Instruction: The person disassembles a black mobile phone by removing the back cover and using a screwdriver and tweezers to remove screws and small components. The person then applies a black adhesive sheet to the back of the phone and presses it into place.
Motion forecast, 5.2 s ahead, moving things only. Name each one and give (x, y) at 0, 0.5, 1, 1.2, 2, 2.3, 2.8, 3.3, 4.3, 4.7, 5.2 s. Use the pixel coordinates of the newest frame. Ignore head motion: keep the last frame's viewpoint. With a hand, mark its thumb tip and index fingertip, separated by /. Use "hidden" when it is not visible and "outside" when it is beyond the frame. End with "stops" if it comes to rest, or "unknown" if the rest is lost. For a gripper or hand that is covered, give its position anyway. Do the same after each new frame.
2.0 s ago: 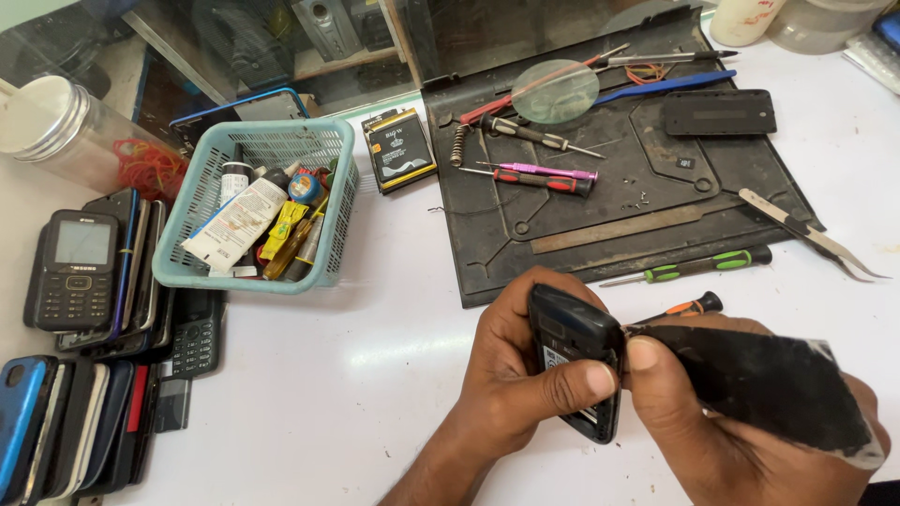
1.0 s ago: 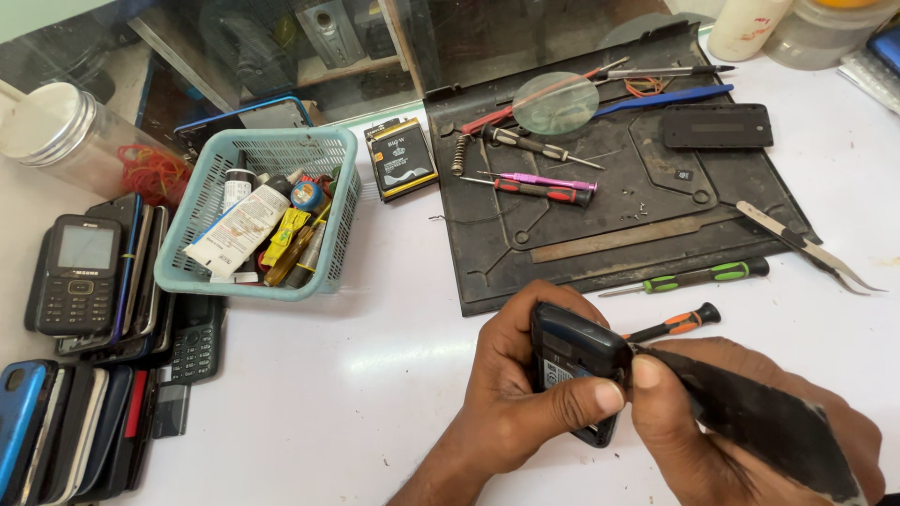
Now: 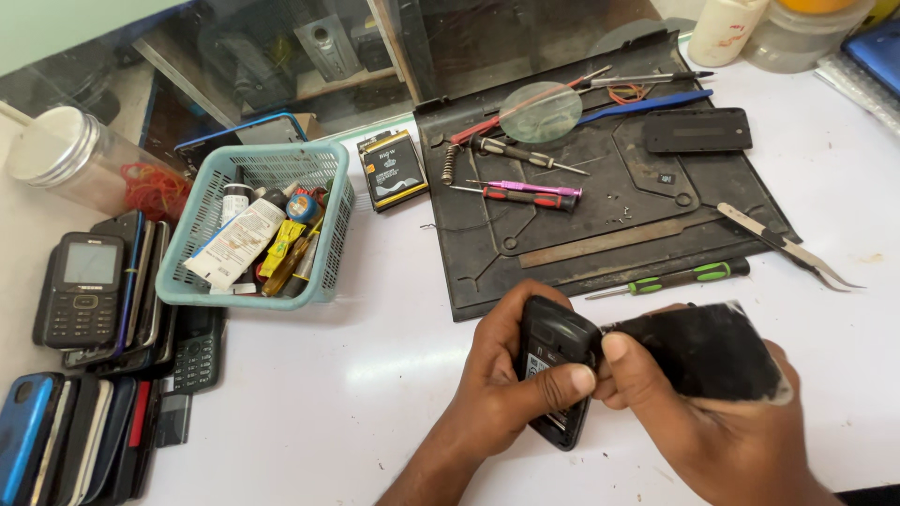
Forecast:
black mobile phone without back cover: (558, 368) (552, 372) (547, 369) (552, 368) (560, 372) (561, 368) (566, 367) (575, 368) (589, 380) (597, 385) (602, 394)
thin black sheet: (699, 353) (681, 324) (659, 345) (674, 328) (746, 375) (713, 389) (713, 410) (723, 385) (706, 379) (703, 377) (687, 372)
left hand: (590, 373)/(570, 326) (584, 350)/(571, 298) (574, 330)/(566, 299) (575, 328)/(567, 291) (588, 365)/(567, 300) (598, 377)/(570, 313) (607, 387)/(574, 323) (613, 397)/(583, 325) (609, 408)/(584, 349) (604, 412)/(578, 347) (604, 415)/(585, 355)
right hand: (617, 349)/(612, 356) (614, 332)/(602, 343) (598, 347)/(584, 340) (610, 341)/(602, 340) (666, 342)/(636, 350) (633, 361)/(624, 355) (633, 367)/(627, 361) (642, 369)/(623, 361) (635, 393)/(612, 367) (641, 398)/(630, 381) (631, 395)/(627, 372)

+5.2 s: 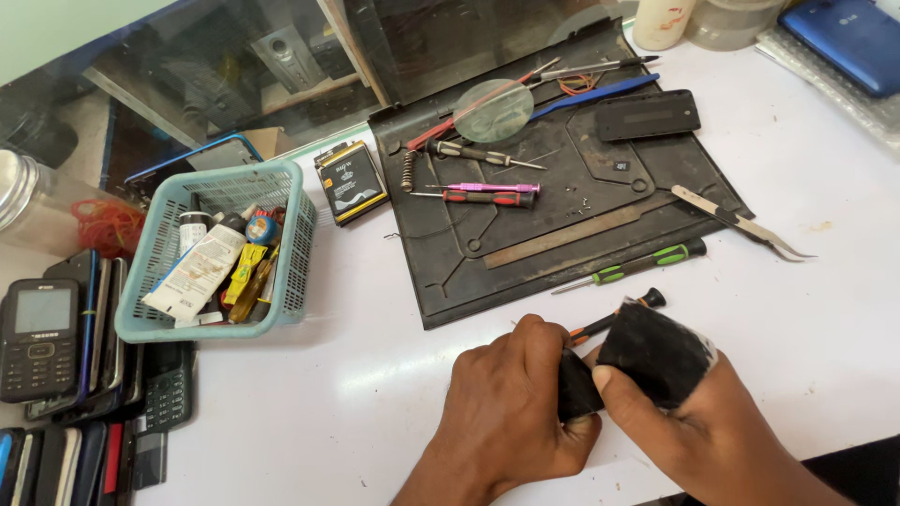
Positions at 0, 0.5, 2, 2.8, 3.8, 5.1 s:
black mobile phone without back cover: (577, 385) (563, 375) (527, 318) (490, 326) (464, 316) (484, 303)
thin black sheet: (657, 354) (631, 297) (464, 251) (490, 189) (480, 195) (534, 222)
orange and black screwdriver: (605, 322) (605, 322) (605, 322) (605, 322) (590, 336) (594, 311)
left hand: (580, 405)/(556, 348) (581, 397)/(545, 329) (451, 263)/(527, 285) (506, 291)/(501, 261) (491, 305)/(477, 264) (527, 321)/(494, 270)
right hand: (606, 383)/(601, 360) (608, 336)/(595, 358) (566, 366)/(569, 321) (690, 270)/(685, 238) (595, 339)/(581, 317) (646, 330)/(620, 314)

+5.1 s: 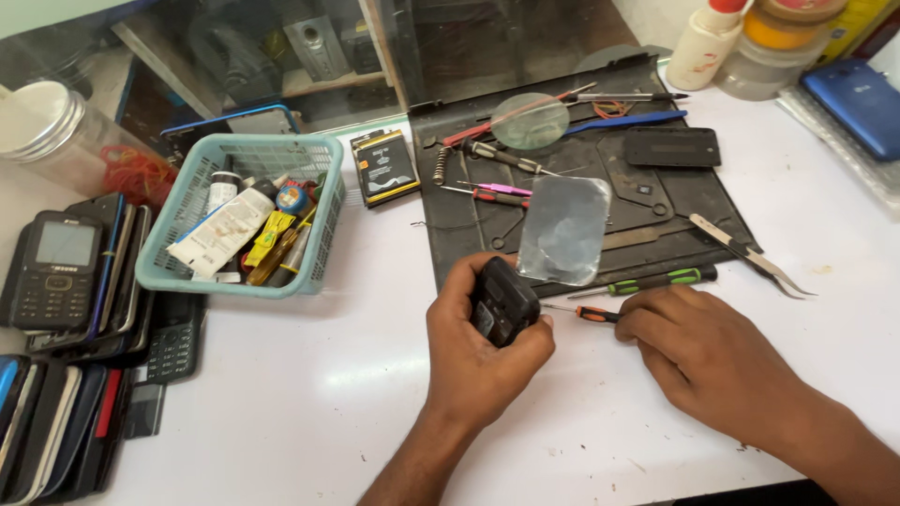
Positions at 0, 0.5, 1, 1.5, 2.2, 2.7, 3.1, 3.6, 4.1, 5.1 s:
black mobile phone without back cover: (503, 301) (525, 320) (534, 331) (540, 335) (549, 345) (551, 345) (559, 355) (558, 358) (565, 367) (565, 367)
thin black sheet: (565, 229) (619, 265) (612, 267) (621, 280) (633, 290) (634, 296) (613, 295) stops
orange and black screwdriver: (615, 318) (709, 311) (774, 358) (797, 425) (747, 394) (744, 385) (749, 380) (742, 414) (757, 419) (756, 352)
left hand: (543, 322)/(517, 271) (567, 353)/(548, 275) (585, 365)/(550, 292) (591, 369)/(551, 312) (587, 370)/(550, 325) (576, 369)/(546, 319) (582, 378)/(551, 327) (580, 380)/(550, 331) (586, 389)/(557, 339) (612, 390)/(580, 317)
right hand: (648, 350)/(625, 331) (721, 325)/(706, 297) (812, 371)/(794, 365) (792, 408)/(754, 377) (696, 383)/(704, 346) (689, 382)/(687, 354) (666, 377)/(677, 355) (647, 382)/(676, 356) (657, 410)/(672, 381) (651, 382)/(662, 345)

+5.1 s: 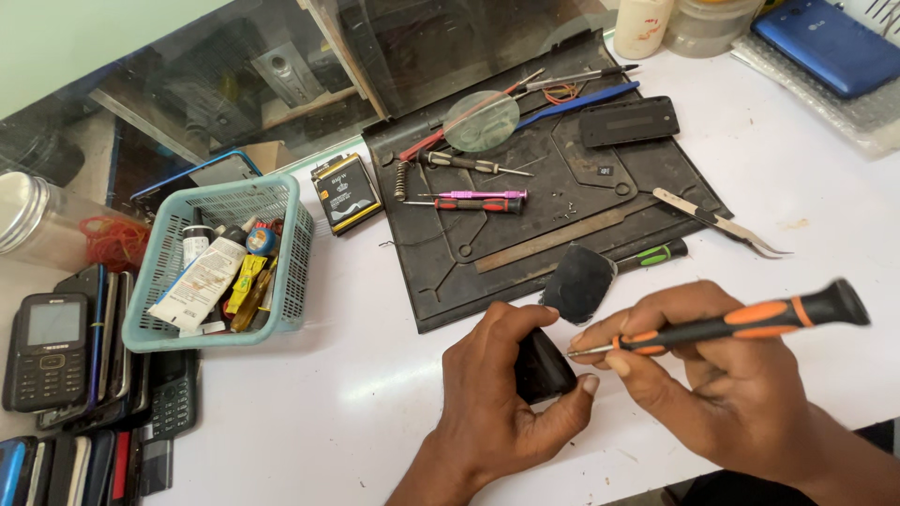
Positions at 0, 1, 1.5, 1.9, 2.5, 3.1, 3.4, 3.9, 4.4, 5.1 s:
black mobile phone without back cover: (541, 365) (520, 348) (521, 346) (526, 352) (543, 387) (534, 402) (535, 405) (548, 409) (552, 402) (564, 376)
orange and black screwdriver: (717, 327) (644, 270) (654, 259) (673, 260) (747, 419) (620, 278) (593, 262) (611, 267) (591, 240) (635, 364)
long red screwdriver: (460, 119) (460, 119) (397, 103) (731, 131) (795, 319) (752, 413) (745, 424) (753, 407) (771, 393) (768, 330)
left hand: (593, 381)/(549, 313) (546, 333)/(546, 334) (550, 326)/(553, 323) (554, 330)/(558, 330) (591, 397)/(589, 385) (548, 378)/(559, 379) (545, 376)/(557, 380) (552, 370)/(559, 377) (544, 347)/(549, 353) (564, 323)/(562, 331)
right hand: (631, 366)/(634, 329) (520, 169)/(492, 148) (420, 114)/(410, 105) (722, 97)/(710, 126) (762, 322)/(730, 312) (742, 403)/(721, 380) (735, 414)/(710, 384) (687, 405)/(665, 394) (657, 407)/(634, 397) (656, 364)/(633, 351)

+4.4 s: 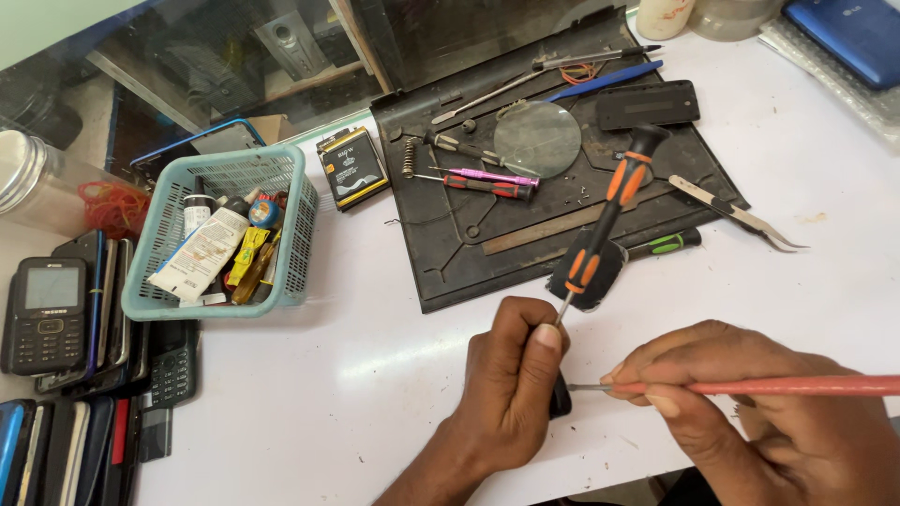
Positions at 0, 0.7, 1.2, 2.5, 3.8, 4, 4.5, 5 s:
black mobile phone without back cover: (555, 387) (568, 361) (558, 358) (554, 372) (559, 370) (564, 376) (571, 382) (569, 383)
orange and black screwdriver: (605, 225) (647, 352) stops
long red screwdriver: (787, 385) (784, 319) (766, 292) (776, 429) (744, 472) (768, 433) (800, 479) (793, 448)
left hand: (550, 331)/(554, 338) (572, 308)/(569, 316) (603, 358)/(587, 343) (586, 356)/(557, 323) (583, 358)/(557, 327) (583, 358)/(567, 334) (590, 374)/(576, 344) (589, 366)/(571, 345)
right hand: (663, 395)/(639, 384) (663, 353)/(640, 339) (639, 332)/(624, 322) (694, 396)/(674, 382) (707, 464)/(665, 408) (699, 419)/(678, 399) (700, 420)/(705, 417) (700, 420)/(693, 392)

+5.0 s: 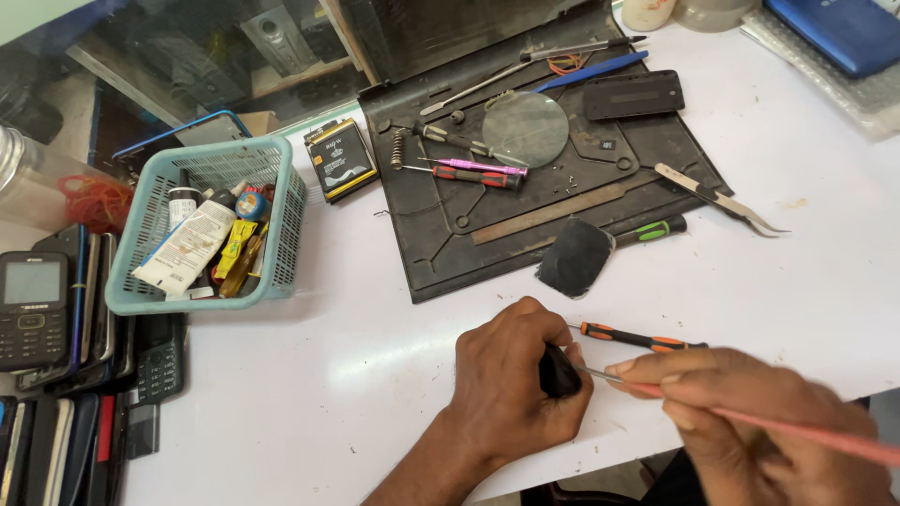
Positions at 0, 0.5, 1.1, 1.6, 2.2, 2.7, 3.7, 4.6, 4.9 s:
black mobile phone without back cover: (558, 371) (563, 373) (569, 345) (547, 375) (550, 373) (524, 306) (517, 306) (514, 333) (516, 338)
long red screwdriver: (773, 424) (802, 420) (794, 336) (792, 403) (783, 411) (772, 361) (732, 352) (718, 347) (716, 346)
left hand: (577, 354)/(559, 333) (595, 368)/(582, 337) (625, 378)/(602, 376) (584, 384)/(598, 343) (582, 385)/(594, 339) (564, 327)/(530, 266) (559, 323)/(530, 268) (522, 294)/(527, 263) (518, 289)/(524, 265)
right hand: (685, 402)/(679, 376) (676, 393)/(675, 376) (813, 320)/(799, 304) (828, 385)/(816, 378) (811, 395)/(802, 396) (798, 376)/(810, 401) (798, 356)/(795, 365) (751, 367)/(749, 358) (748, 366)/(745, 363)

